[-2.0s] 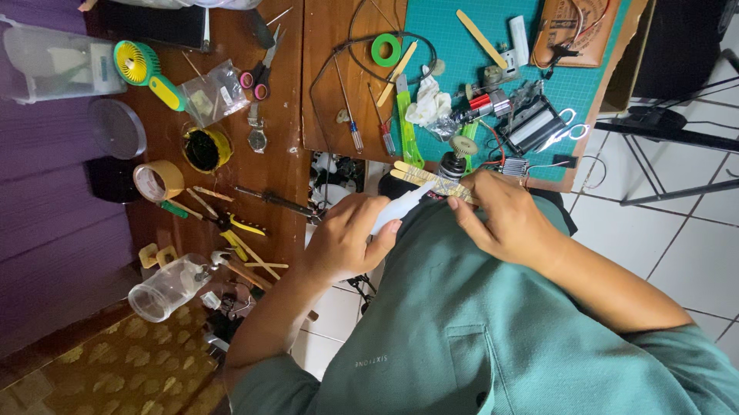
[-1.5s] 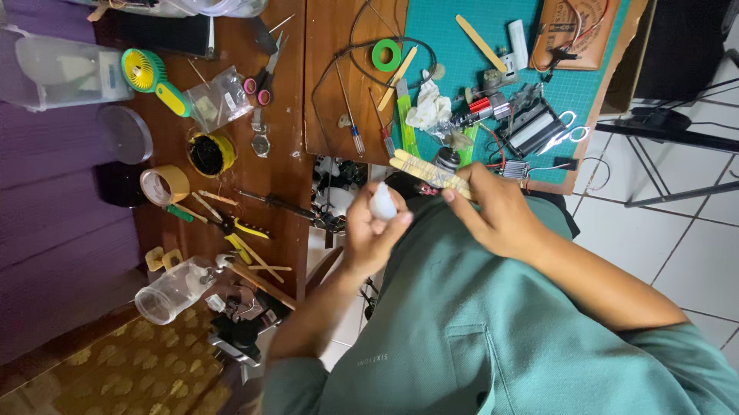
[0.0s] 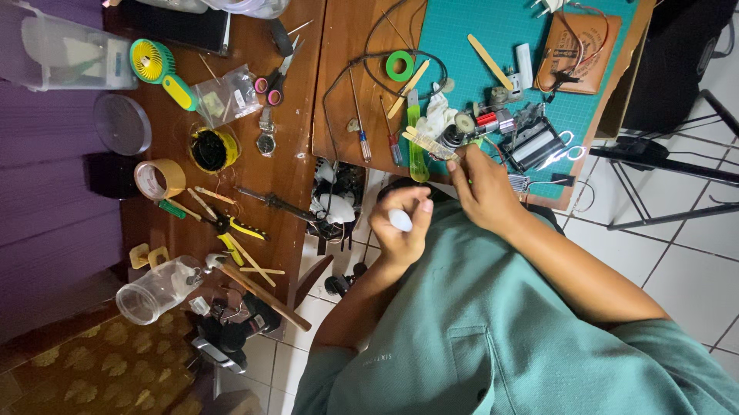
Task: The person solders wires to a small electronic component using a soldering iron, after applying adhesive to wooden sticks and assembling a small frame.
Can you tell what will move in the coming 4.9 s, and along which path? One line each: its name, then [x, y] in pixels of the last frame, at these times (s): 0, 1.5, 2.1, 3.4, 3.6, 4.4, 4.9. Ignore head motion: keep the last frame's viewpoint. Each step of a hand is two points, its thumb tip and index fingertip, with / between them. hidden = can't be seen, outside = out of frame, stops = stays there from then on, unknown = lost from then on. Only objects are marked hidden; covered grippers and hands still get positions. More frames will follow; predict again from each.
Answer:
white glue bottle: [400, 219] [404, 195] [408, 196] [395, 184] [372, 184] [395, 203] [386, 177]
motor assembly with wooden sticks: [436, 143] [442, 160] [441, 164] [440, 160] [440, 153] [430, 120] [429, 101]
left hand: [427, 202]/[423, 193] [397, 205]/[397, 191] [404, 207]/[401, 195] [394, 197]/[393, 185] [381, 195]/[386, 189] [422, 187]/[421, 197] [419, 168]/[415, 175]
right hand: [450, 163]/[457, 160] [455, 185]/[467, 180] [455, 191]/[465, 181] [458, 182]/[464, 180] [461, 168]/[462, 177] [452, 141]/[446, 149] [443, 119]/[440, 129]

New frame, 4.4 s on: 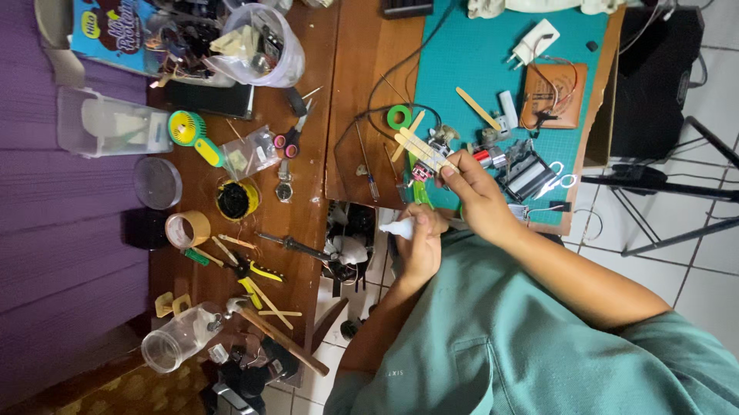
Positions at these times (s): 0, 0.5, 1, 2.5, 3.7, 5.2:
white glue bottle: [400, 228] [393, 206] [358, 231] [417, 233] [417, 225] [430, 227]
motor assembly with wooden sticks: [425, 153] [421, 137] [478, 127] [463, 208] [467, 198] [459, 191]
left hand: [423, 213]/[423, 222] [423, 196]/[419, 203] [382, 219]/[376, 212] [428, 246]/[411, 220] [421, 232]/[407, 214] [435, 235]/[422, 221]
right hand: [446, 170]/[441, 178] [434, 151]/[433, 160] [510, 137]/[494, 146] [495, 209]/[495, 223] [485, 221]/[487, 217] [490, 188]/[493, 213]

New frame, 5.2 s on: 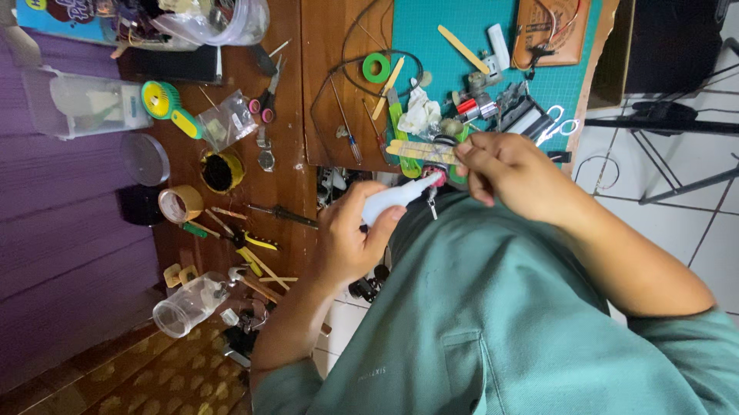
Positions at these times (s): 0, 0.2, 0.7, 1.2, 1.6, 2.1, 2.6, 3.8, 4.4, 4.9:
white glue bottle: [395, 198] [395, 194] [399, 198] [349, 157] [315, 107] [303, 52] [312, 35] [323, 19] hidden hidden
motor assembly with wooden sticks: [430, 156] [429, 166] [432, 168] [431, 149] [442, 134] [457, 129] [467, 124] [451, 147] [467, 194] [474, 234]
left hand: [399, 207]/[385, 192] [401, 201]/[387, 184] [404, 208]/[391, 189] [333, 164]/[348, 152] [309, 126]/[311, 109] [305, 69]/[296, 58] [314, 45]/[306, 35] [419, 151]/[420, 148] [427, 197]/[430, 199] [436, 229]/[436, 230]
right hand: [462, 150]/[468, 178] [459, 155]/[467, 183] [458, 157]/[469, 187] [464, 146]/[473, 170] [475, 129]/[475, 155] [490, 126]/[486, 151] [501, 128]/[490, 149] [478, 148]/[479, 157] [505, 177]/[503, 195] [510, 226]/[507, 243]

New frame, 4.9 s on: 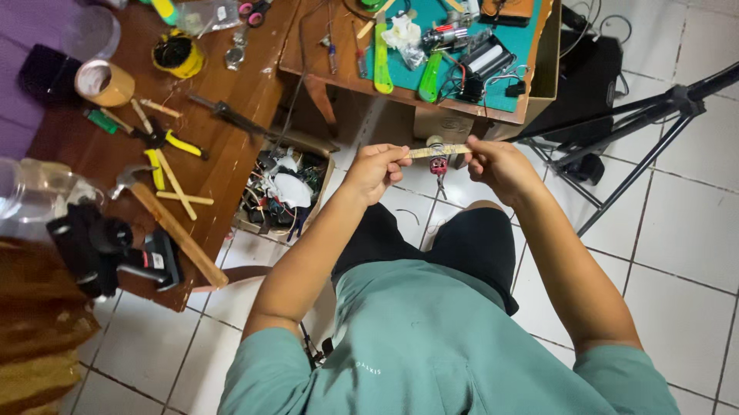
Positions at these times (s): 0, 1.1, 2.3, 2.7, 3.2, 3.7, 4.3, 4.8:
motor assembly with wooden sticks: [438, 152] [432, 166] [523, 214] [516, 209] [478, 194] [351, 143] [291, 87] [291, 81]
short black wire: [409, 214] [409, 214] hidden hidden [415, 203] [299, 185] [298, 152] [303, 125]
left hand: [403, 148]/[403, 153] [396, 177]/[397, 180] [427, 226]/[426, 226] [439, 213]/[434, 213] [412, 194]/[413, 192] [293, 181]/[294, 178] [298, 150]/[295, 147] [304, 121]/[301, 121]
right hand: [473, 136]/[467, 159] [433, 195]/[448, 167] [523, 221]/[527, 218] [516, 216]/[519, 214] [486, 202]/[484, 196] [359, 154]/[358, 137] [299, 97]/[300, 83] [297, 93]/[299, 79]

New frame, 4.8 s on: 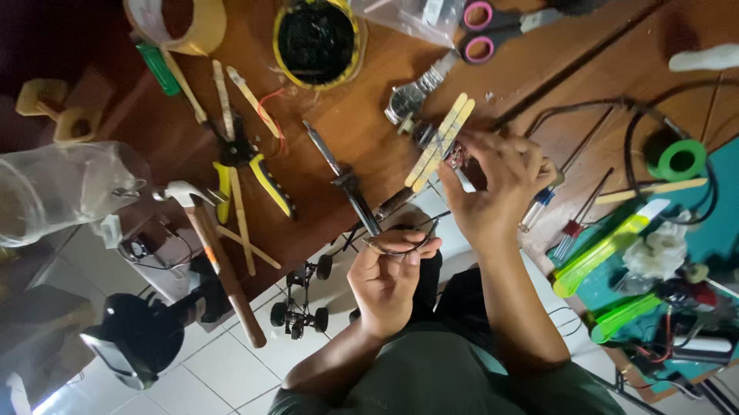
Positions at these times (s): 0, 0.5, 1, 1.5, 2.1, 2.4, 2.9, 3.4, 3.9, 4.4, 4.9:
motor assembly with wooden sticks: [442, 143] [429, 147] [429, 147] [429, 147] [429, 147] [429, 147] [407, 139] [430, 152] outside outside outside
short black wire: [409, 246] [403, 267] [422, 309] [409, 326] [299, 258] [281, 258] [255, 259] [255, 259] hidden hidden hidden
yellow-green utility knife: [605, 250] [605, 250] [605, 250] [605, 250] [605, 250] [605, 250] [605, 250] [605, 250] [605, 250] [621, 246] outside
left hand: [414, 255]/[410, 246] [405, 272]/[401, 262] [433, 308]/[426, 301] [405, 312]/[402, 310] [295, 323]/[278, 304] [268, 341]/[258, 332] [340, 380]/[337, 366] [335, 380]/[333, 364] [579, 316]/[576, 303] [673, 238]/[651, 209] outside
right hand: [435, 163]/[459, 143] [452, 197]/[473, 175] [451, 287]/[452, 277] [432, 297]/[431, 288] [314, 241]/[319, 231] [291, 228]/[298, 217] [412, 167]/[439, 118] [426, 163]/[453, 130] outside/[665, 382] outside outside

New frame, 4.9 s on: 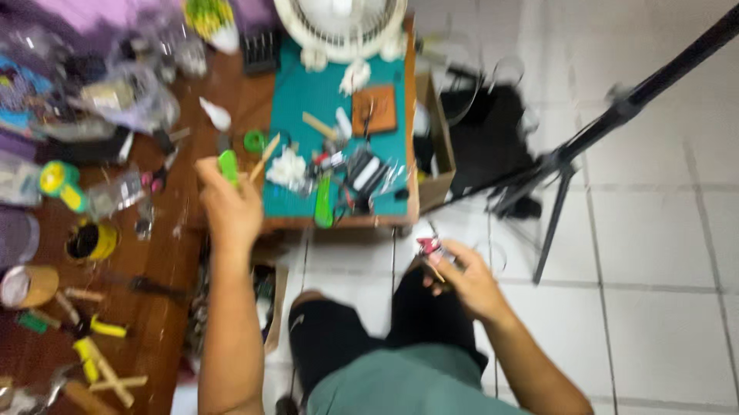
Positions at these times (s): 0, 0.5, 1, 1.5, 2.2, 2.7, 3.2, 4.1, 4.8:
motor assembly with wooden sticks: [435, 256] [419, 302] [411, 298] stops
yellow-green utility knife: [227, 165] [266, 249] [309, 344] [312, 345] [311, 349] [311, 345] [310, 345] [314, 343] [318, 341]
left hand: [242, 176]/[221, 163] [397, 312]/[390, 299] [392, 313]/[391, 295] [390, 310]/[390, 293] [391, 319]/[390, 294] [392, 318]/[391, 295] [391, 316]/[392, 294] [395, 313]/[393, 292] [396, 310]/[395, 291]
right hand: [434, 260]/[423, 256] [414, 315]/[414, 302] [405, 313]/[411, 296] [404, 312]/[409, 294] [406, 312]/[411, 295] [408, 311]/[412, 297] [408, 310]/[414, 297] stops

